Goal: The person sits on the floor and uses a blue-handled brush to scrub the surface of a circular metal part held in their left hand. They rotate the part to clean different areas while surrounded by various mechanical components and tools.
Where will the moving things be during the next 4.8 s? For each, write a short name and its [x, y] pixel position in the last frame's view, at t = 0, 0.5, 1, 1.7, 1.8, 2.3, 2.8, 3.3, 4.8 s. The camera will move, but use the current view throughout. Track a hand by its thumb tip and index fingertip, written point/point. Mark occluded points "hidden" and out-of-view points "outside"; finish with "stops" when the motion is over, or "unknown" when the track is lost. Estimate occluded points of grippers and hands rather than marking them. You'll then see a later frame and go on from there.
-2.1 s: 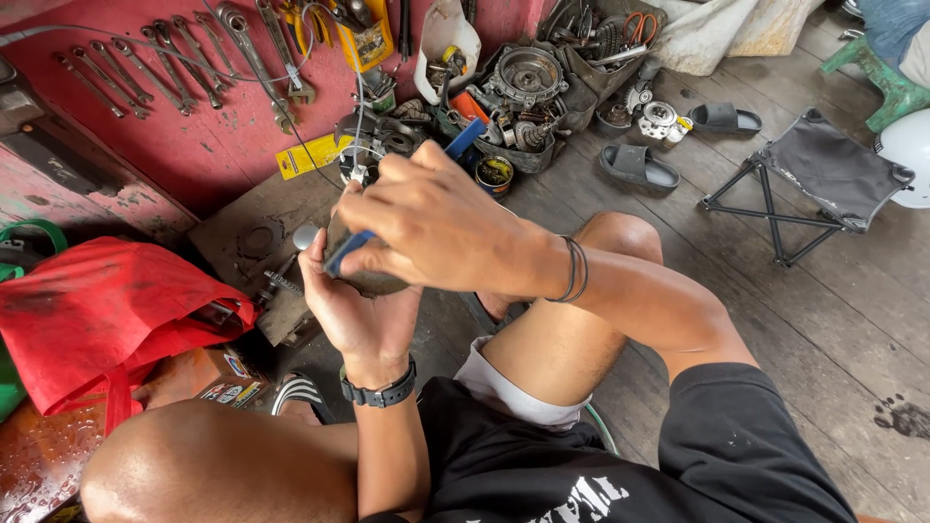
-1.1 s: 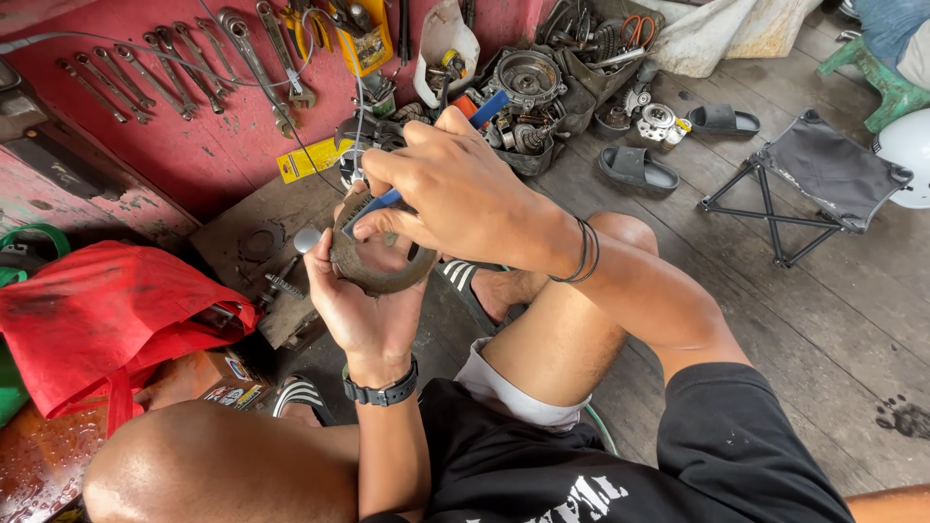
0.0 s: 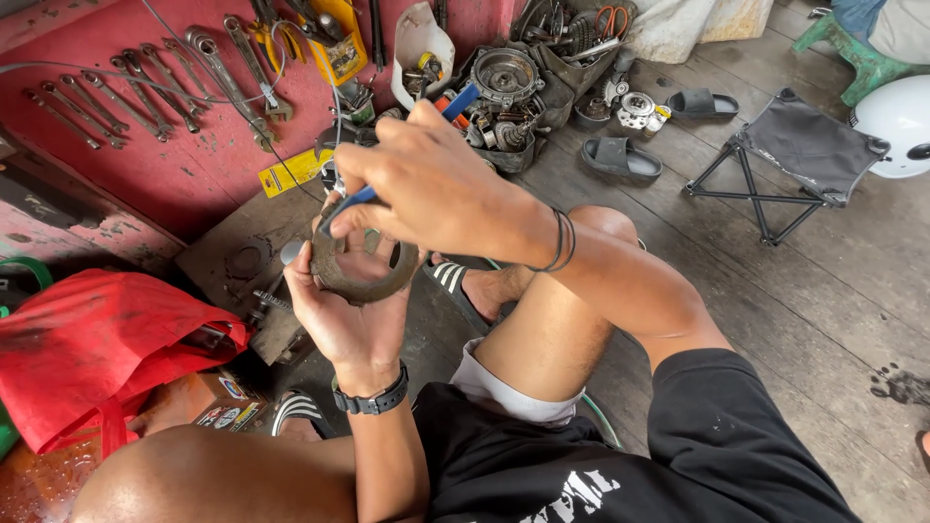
blue-handled brush: [360, 196] [354, 213] [352, 218] [357, 207] [364, 193] [358, 222] [359, 201] [339, 236] [349, 213]
left hand: [305, 249]/[333, 202] [307, 247]/[334, 206] [307, 247]/[328, 221] [305, 250]/[330, 204] [308, 251]/[331, 199] [315, 246]/[336, 214] [310, 249]/[336, 217] [300, 254]/[320, 233] [294, 263]/[320, 209]
right hand: [337, 233]/[360, 192] [332, 248]/[349, 207] [329, 254]/[351, 211] [329, 248]/[353, 210] [337, 235]/[365, 195] [336, 261]/[356, 223] [333, 241]/[362, 204] [318, 274]/[336, 238] [321, 249]/[349, 212]

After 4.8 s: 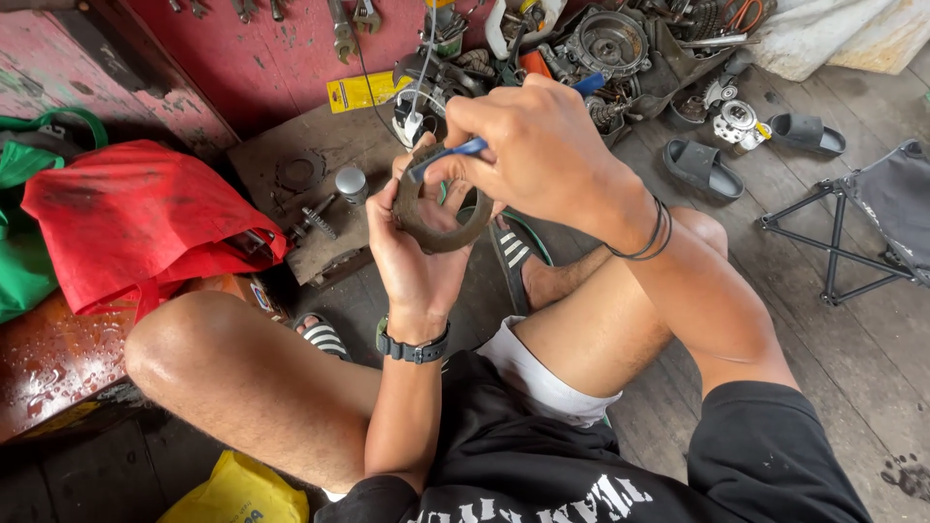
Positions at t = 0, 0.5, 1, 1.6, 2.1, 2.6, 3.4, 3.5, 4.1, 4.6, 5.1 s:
blue-handled brush: [468, 148] [454, 175] [459, 168] [428, 191] [462, 148] [430, 186] [438, 166] [442, 168] [439, 162] [421, 205] [432, 174]
left hand: [391, 185]/[429, 135] [387, 184]/[413, 172] [390, 175]/[418, 162] [384, 171]/[418, 156] [388, 176]/[427, 161] [386, 169]/[422, 151] [379, 180]/[416, 159] [379, 180]/[416, 154] [385, 175]/[431, 143] [381, 174]/[429, 141] [378, 181]/[414, 161]
right hand: [428, 178]/[469, 147] [419, 205]/[454, 174] [424, 201]/[459, 162] [414, 207]/[441, 177] [445, 165]/[473, 138] [421, 203]/[445, 173] [437, 186]/[458, 159] [436, 188]/[457, 158] [437, 168]/[463, 149] [420, 209]/[447, 187] [425, 182]/[452, 158]

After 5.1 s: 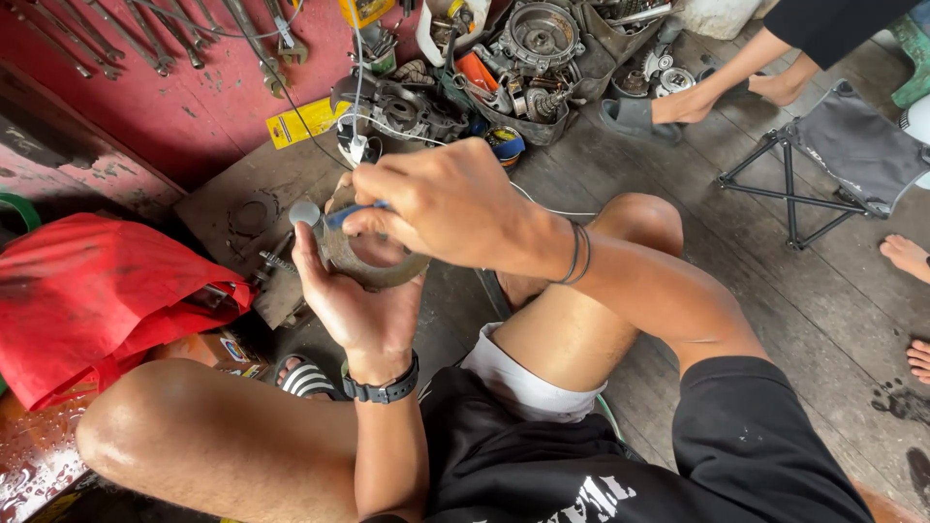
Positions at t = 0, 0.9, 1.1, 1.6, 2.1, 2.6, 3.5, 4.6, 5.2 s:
blue-handled brush: [353, 212] [342, 219] [324, 263] [329, 215] [332, 268] [358, 197] [350, 220] [354, 211] [355, 210]
ring-shaped metal disc: [375, 237] [365, 240] [353, 237] [347, 240] [355, 239] [378, 237] [376, 221] [381, 225] [381, 227]
left hand: [305, 227]/[337, 201] [298, 234]/[324, 215] [287, 239]/[319, 188] [287, 244]/[307, 188] [301, 252]/[319, 190] [322, 229]/[342, 185] [323, 218]/[352, 165] [309, 213]/[351, 187] [314, 218]/[344, 190]
right hand: [348, 222]/[371, 192] [343, 227]/[369, 212] [337, 270]/[349, 251] [336, 227]/[343, 198] [343, 278]/[357, 256] [361, 205]/[388, 188] [361, 227]/[387, 211] [357, 225]/[379, 204] [354, 224]/[374, 196]

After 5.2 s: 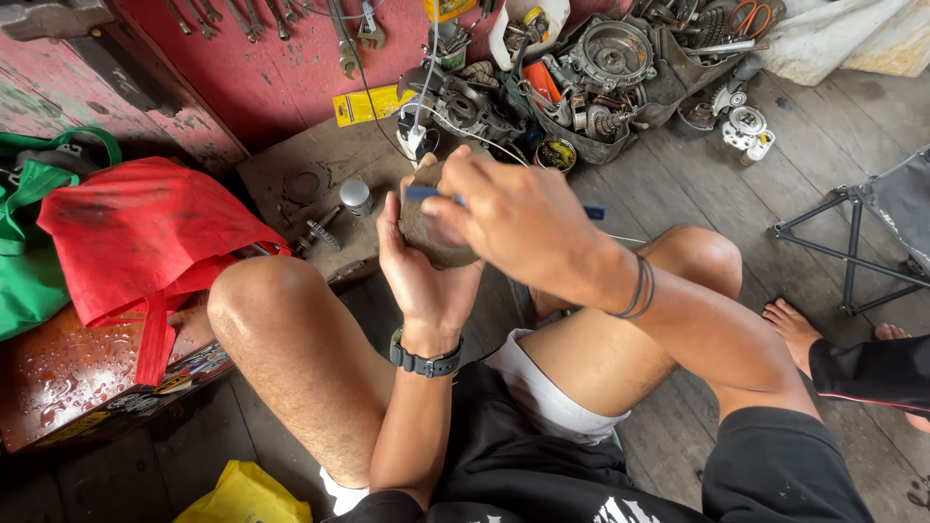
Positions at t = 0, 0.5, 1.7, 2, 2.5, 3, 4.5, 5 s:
blue-handled brush: [430, 193] [420, 201] [424, 205] [420, 212] [420, 210] [438, 190] [424, 226] [438, 190]
left hand: [385, 196]/[419, 173] [376, 195]/[414, 175] [385, 194]/[425, 153] [384, 189]/[436, 162] [387, 195]/[434, 165] [385, 209]/[422, 178] [390, 202]/[430, 168] [393, 200]/[423, 177]
right hand: [428, 207]/[450, 183] [425, 217]/[447, 199] [429, 221]/[454, 204] [428, 224]/[451, 209] [428, 224]/[448, 209] [440, 204]/[463, 187] [426, 240]/[449, 224] [435, 208]/[461, 194]

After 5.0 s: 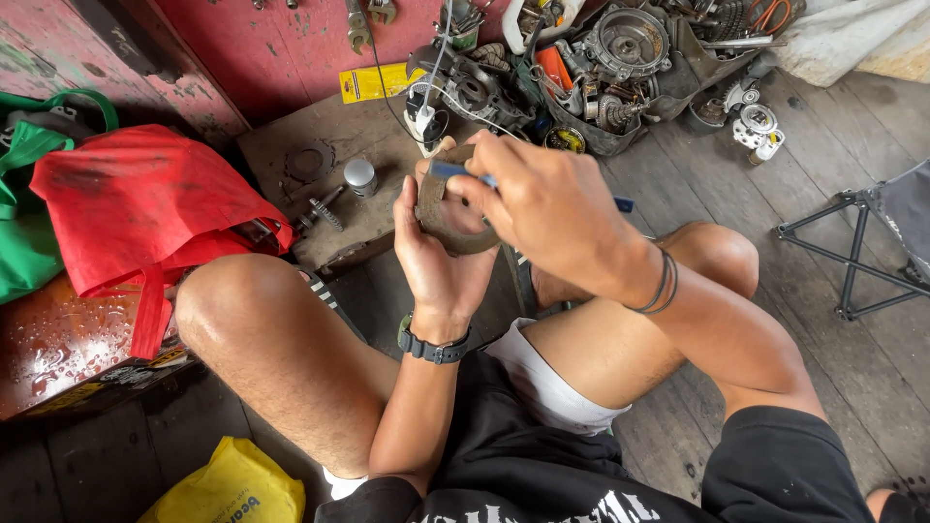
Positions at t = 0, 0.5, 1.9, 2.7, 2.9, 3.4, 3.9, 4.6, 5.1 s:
blue-handled brush: [458, 171] [444, 200] [464, 162] [443, 200] [461, 171] [441, 213] [467, 166] [464, 170] [443, 215]
right hand: [453, 190]/[481, 177] [445, 216]/[468, 203] [460, 180]/[488, 167] [446, 215]/[469, 202] [455, 185]/[485, 172] [441, 224]/[467, 210] [463, 180]/[491, 166] [460, 183]/[489, 173] [442, 229]/[468, 213]

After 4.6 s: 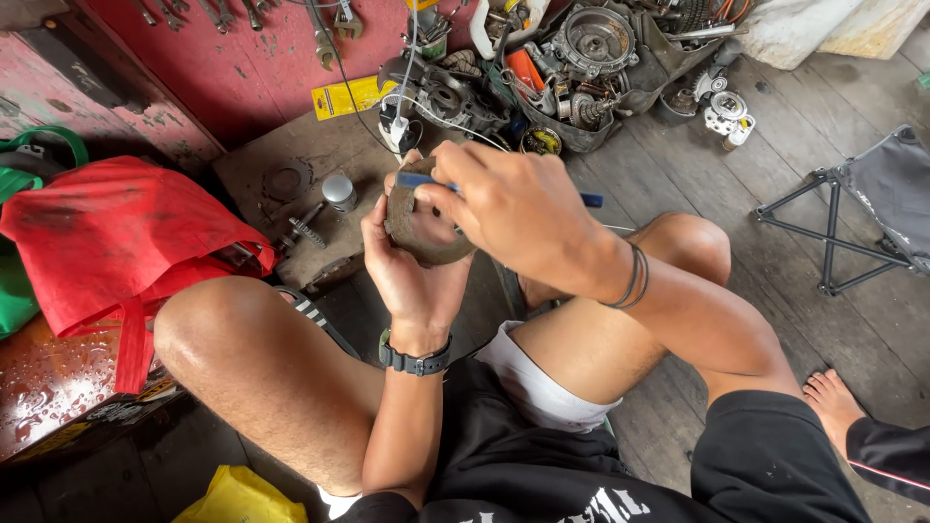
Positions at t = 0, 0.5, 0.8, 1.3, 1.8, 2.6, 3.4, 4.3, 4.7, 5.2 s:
blue-handled brush: [424, 182] [407, 228] [408, 223] [423, 179] [407, 217] [422, 183] [409, 209] [425, 170] [393, 207] [410, 173]
ring-shaped metal disc: [434, 212] [433, 209] [434, 208] [437, 211] [435, 211] [437, 212] [436, 208] [438, 195] [427, 189] [423, 200]
left hand: [384, 202]/[408, 177] [381, 200]/[407, 161] [383, 200]/[410, 162] [386, 200]/[406, 174] [383, 201]/[407, 155] [385, 201]/[408, 170] [387, 198]/[411, 149] [387, 196]/[405, 139] [372, 198]/[394, 140] [368, 203]/[387, 148]
right hand: [421, 196]/[449, 183] [407, 242]/[432, 224] [408, 238]/[431, 221] [418, 199]/[449, 182] [409, 230]/[433, 216] [419, 205]/[446, 184] [413, 225]/[436, 211] [436, 179]/[451, 166] [401, 222]/[423, 208] [420, 185]/[423, 139]

